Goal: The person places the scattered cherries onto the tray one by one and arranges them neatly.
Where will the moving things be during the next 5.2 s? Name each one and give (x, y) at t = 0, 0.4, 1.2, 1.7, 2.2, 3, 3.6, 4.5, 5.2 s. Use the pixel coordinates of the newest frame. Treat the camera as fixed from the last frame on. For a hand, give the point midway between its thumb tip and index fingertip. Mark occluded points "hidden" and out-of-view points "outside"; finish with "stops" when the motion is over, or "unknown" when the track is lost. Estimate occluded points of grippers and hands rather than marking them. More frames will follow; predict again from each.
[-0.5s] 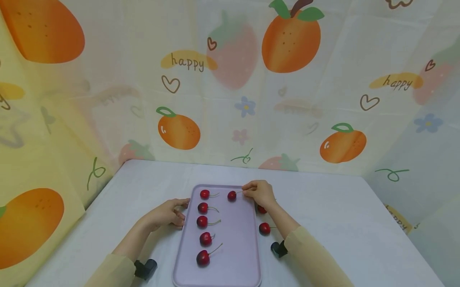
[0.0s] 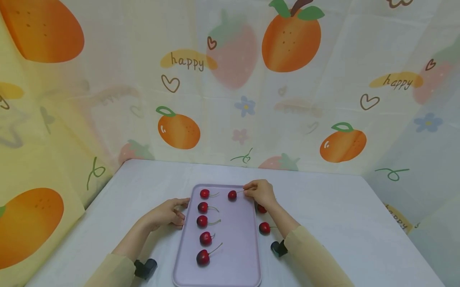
right hand: (239, 190) (242, 188) (257, 188) (272, 190) (273, 206) (272, 221) (271, 226) (270, 228) (268, 224)

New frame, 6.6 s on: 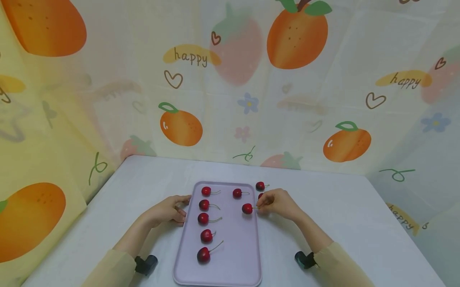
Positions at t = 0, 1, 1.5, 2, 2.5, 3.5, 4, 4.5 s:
red cherry with stem: (247, 209) (234, 201) stops
right hand: (253, 208) (241, 201) (240, 203) (239, 204) (239, 204) (256, 195) (265, 197) (270, 202)

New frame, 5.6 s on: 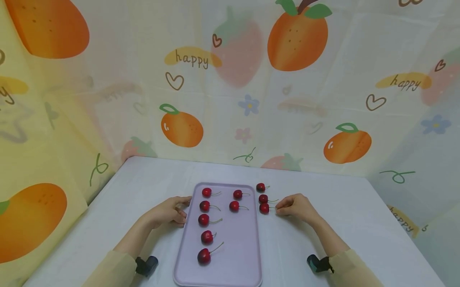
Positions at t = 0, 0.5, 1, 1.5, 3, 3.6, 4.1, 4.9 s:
red cherry with stem: (264, 209) (264, 209) (264, 209) (263, 208) (248, 208) (238, 215) (233, 220) (233, 221)
right hand: (271, 209) (271, 209) (271, 209) (271, 207) (256, 208) (247, 214) (242, 217) (241, 218)

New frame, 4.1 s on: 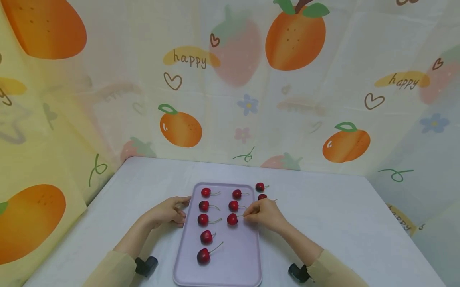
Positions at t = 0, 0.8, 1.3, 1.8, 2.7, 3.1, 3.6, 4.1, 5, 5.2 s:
right hand: (241, 216) (240, 218) (240, 218) (240, 218) (251, 209) (263, 201) (273, 196) (274, 197) (272, 200) (272, 200)

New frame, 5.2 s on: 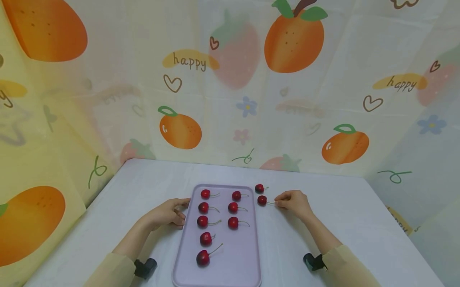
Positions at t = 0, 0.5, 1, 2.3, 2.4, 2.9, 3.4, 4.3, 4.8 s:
dark red cherry with stem: (262, 201) (260, 201) (260, 202) (248, 206) (247, 207) (237, 215) (231, 226) (231, 235) (231, 236)
right hand: (271, 202) (270, 200) (269, 199) (259, 202) (258, 203) (249, 210) (242, 219) (242, 227) (243, 229)

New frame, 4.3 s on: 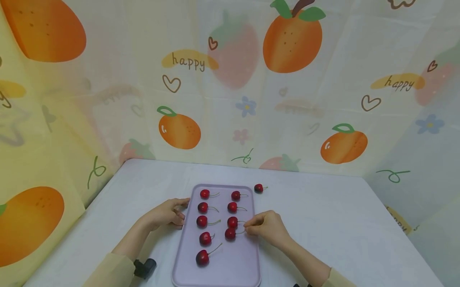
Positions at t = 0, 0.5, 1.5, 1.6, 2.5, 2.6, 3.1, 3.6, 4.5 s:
right hand: (241, 227) (242, 229) (244, 225) (245, 225) (258, 205) (261, 202) (269, 184) (266, 181) (263, 185)

